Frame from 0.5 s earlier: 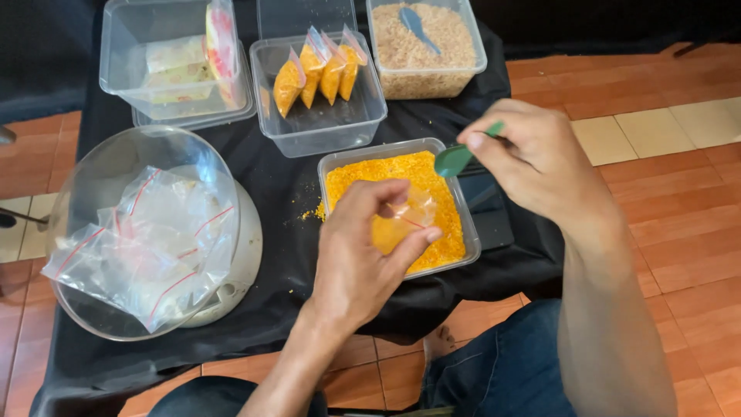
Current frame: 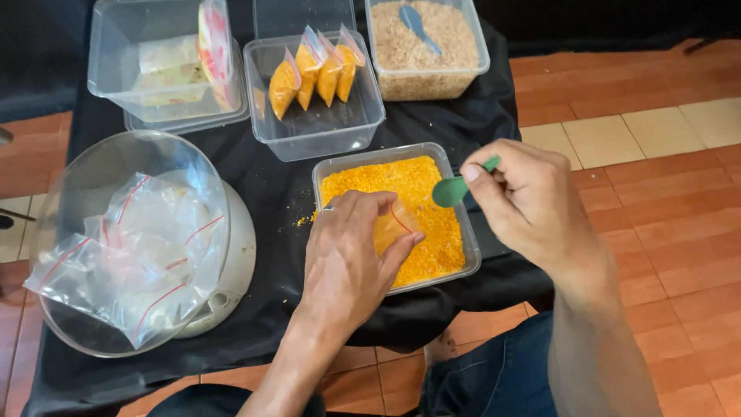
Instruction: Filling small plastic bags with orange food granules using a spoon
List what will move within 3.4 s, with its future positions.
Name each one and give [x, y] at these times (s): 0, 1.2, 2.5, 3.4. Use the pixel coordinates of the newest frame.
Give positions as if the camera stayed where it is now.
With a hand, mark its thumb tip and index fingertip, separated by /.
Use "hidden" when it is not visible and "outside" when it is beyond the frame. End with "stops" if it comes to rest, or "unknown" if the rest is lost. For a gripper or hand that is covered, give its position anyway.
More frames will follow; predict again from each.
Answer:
green plastic spoon: [461, 184] [455, 192] [464, 194] [438, 207]
left hand: [418, 234]/[389, 202] [430, 244]/[396, 211] [428, 247]/[394, 210] [434, 249]/[395, 203]
right hand: [470, 167]/[468, 181] [471, 178]/[459, 184] [474, 180]/[465, 190] [444, 188]/[438, 194]

